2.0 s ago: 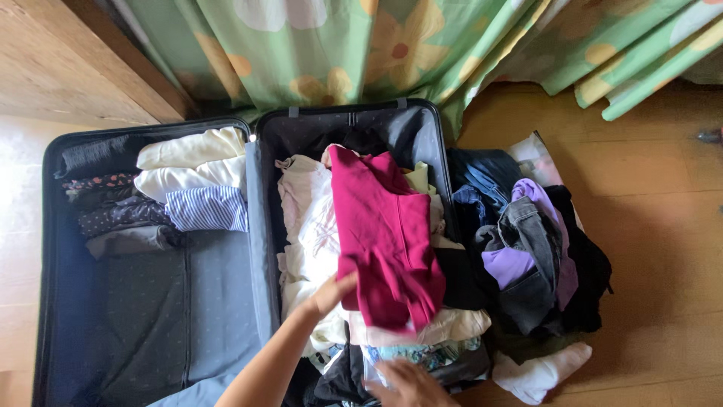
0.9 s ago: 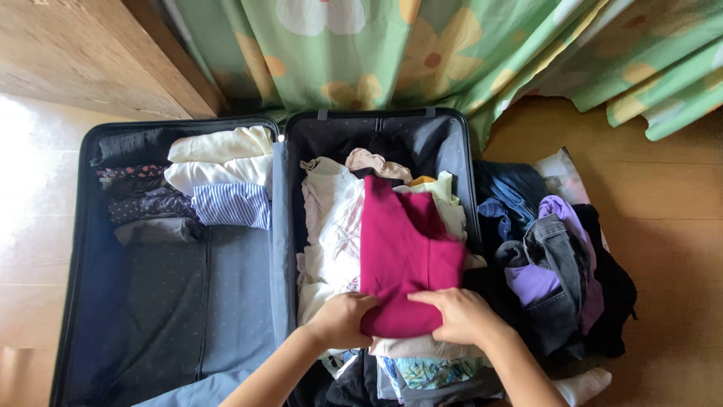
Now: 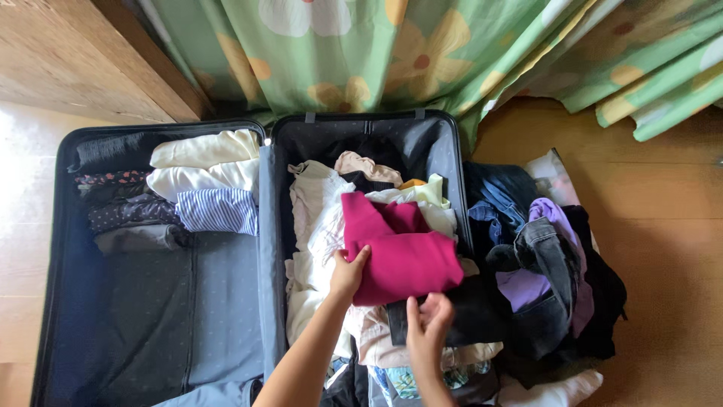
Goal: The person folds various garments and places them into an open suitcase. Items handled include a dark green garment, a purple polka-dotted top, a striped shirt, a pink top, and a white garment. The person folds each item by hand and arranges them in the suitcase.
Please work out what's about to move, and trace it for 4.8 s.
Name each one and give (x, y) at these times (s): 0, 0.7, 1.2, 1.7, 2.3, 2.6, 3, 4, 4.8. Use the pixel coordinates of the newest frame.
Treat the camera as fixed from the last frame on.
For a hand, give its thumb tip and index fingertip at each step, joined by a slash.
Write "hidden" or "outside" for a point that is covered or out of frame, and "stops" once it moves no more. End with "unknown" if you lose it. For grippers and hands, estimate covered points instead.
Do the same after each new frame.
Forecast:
magenta pink top: (399, 253) (375, 286) (266, 350) (158, 348) (127, 278) (178, 274) (165, 256) (163, 205) (177, 198)
left hand: (368, 248)/(349, 252) (380, 258)/(375, 236) (309, 297)/(345, 293) (202, 331)/(218, 292) (210, 314)/(192, 272) (227, 305)/(231, 264) (235, 257)/(244, 239) (228, 248)/(226, 229) (239, 224)/(234, 206)
right hand: (415, 295)/(433, 286) (407, 283)/(421, 257) (372, 272)/(345, 267) (323, 286)/(303, 287) (245, 259)/(235, 250) (259, 283)/(259, 275) (232, 309)/(243, 264) (244, 240)/(240, 218) (244, 247)/(250, 223)

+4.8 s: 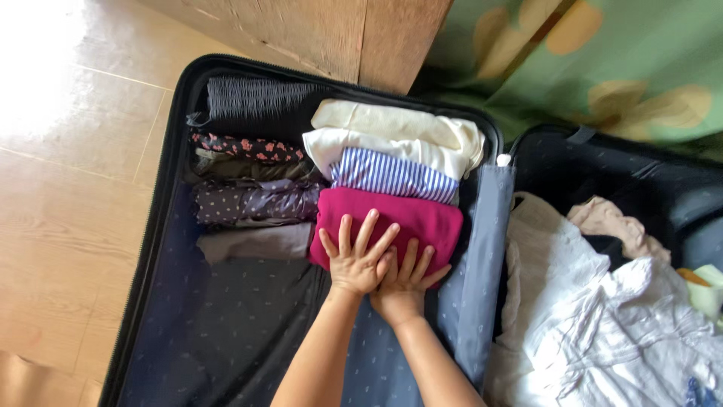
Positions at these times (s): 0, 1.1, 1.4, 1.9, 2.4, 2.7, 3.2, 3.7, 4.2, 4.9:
magenta pink top: (387, 228) outside hidden hidden hidden hidden hidden hidden hidden hidden
white garment with drawstrings: (621, 333) (621, 333) (591, 324) outside outside outside outside outside outside hidden
left hand: (391, 247)/(396, 221) (396, 263)/(389, 227) (469, 328)/(474, 284) outside outside (558, 387)/(615, 380) outside outside outside unknown
right hand: (373, 271)/(394, 242) (508, 365)/(557, 325) (571, 355)/(582, 335) unknown

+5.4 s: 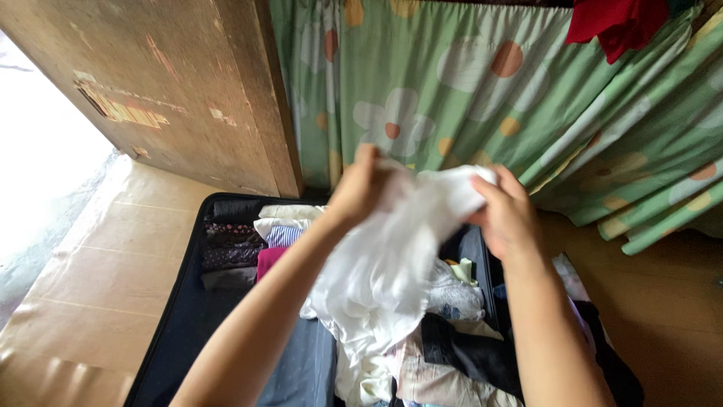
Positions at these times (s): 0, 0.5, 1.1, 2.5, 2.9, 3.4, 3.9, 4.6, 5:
white garment with drawstrings: (386, 258) (374, 264) (473, 199) (540, 231) (386, 306) (387, 318) (398, 331) (403, 311) (400, 302)
left hand: (388, 174)/(380, 154) (405, 186)/(422, 162) (414, 247)/(416, 232) (352, 210)/(356, 200) (338, 343)/(348, 339) (346, 311)/(321, 308) (326, 281)/(319, 279) outside/(477, 383) outside
right hand: (476, 182)/(474, 175) (418, 208)/(423, 170) (559, 94)/(562, 76) unknown

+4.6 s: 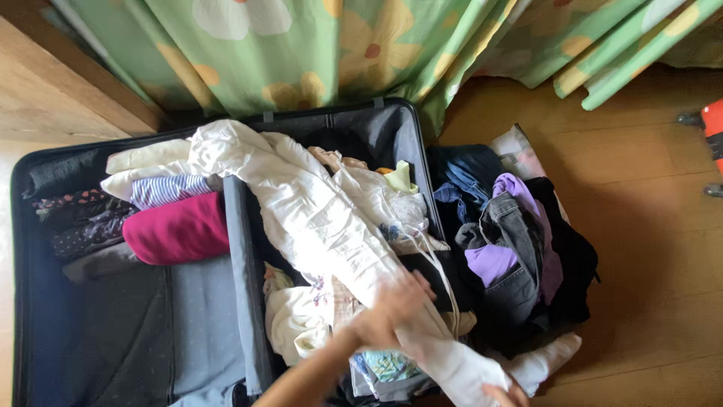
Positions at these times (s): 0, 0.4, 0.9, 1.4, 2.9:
white garment with drawstrings: (333, 237) (326, 229) (327, 233) (311, 238) (333, 282)
left hand: (411, 354)/(420, 296) (434, 360)/(442, 347) (430, 362)/(435, 347) (411, 350)/(414, 319) (387, 340)/(402, 334)
right hand: (482, 365)/(480, 358) (453, 287)/(461, 276) (386, 217)/(384, 209) (419, 343)/(423, 298) (427, 278)/(396, 249)

